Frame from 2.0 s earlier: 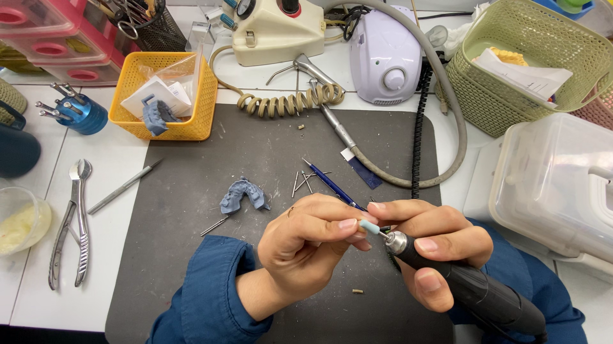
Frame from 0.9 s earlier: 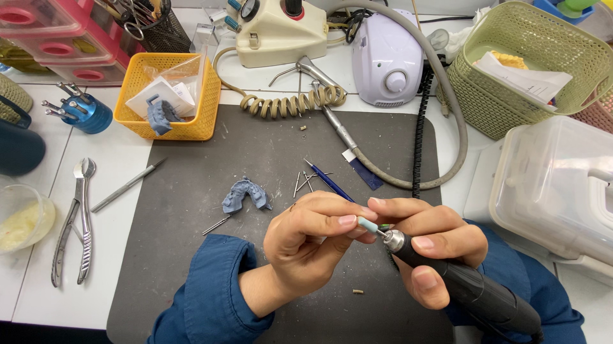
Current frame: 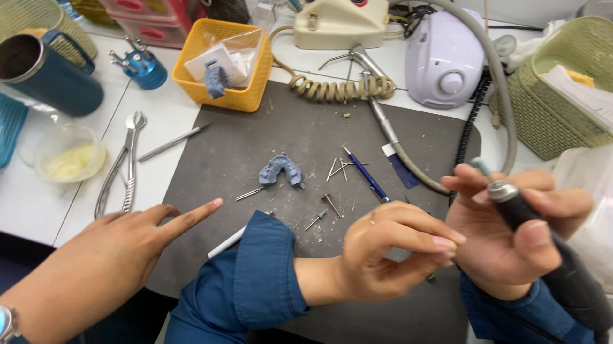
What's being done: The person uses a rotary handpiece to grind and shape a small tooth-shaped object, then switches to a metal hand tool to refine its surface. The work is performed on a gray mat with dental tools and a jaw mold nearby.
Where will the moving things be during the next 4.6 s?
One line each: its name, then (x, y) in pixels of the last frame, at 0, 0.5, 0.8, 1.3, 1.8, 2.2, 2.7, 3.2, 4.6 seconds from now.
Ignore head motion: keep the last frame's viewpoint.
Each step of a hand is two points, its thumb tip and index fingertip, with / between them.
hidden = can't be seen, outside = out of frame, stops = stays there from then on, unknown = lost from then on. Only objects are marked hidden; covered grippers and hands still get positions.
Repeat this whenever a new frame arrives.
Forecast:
black rotary handpiece with light blue bur: (550, 253) (533, 235) (475, 269) (464, 271) stops
small beige tooth-shaped piece: (453, 250) (401, 197) (376, 216) (375, 231) (373, 230) (373, 231) (372, 227) stops
left hand: (439, 252)/(436, 243) (390, 207)/(393, 196) (372, 224)/(371, 209) (368, 237)/(368, 223) (367, 234)/(367, 222) stops
right hand: (537, 225)/(530, 203) (511, 204)/(513, 179) (440, 254)/(443, 226) (433, 264)/(434, 238) (429, 262)/(428, 237) (427, 264)/(428, 240) (430, 258)/(430, 234) stops

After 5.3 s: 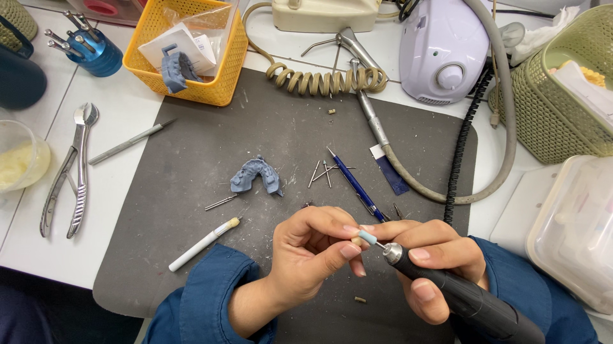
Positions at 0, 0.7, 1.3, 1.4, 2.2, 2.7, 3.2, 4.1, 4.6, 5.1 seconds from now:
right hand: (420, 278)/(422, 253) (416, 283)/(417, 256) (423, 276)/(424, 249) (421, 279)/(422, 252) (413, 285)/(416, 259) (415, 280)/(417, 254) (412, 289)/(415, 262) (418, 282)/(419, 255) (424, 281)/(423, 253) (417, 290)/(417, 261)

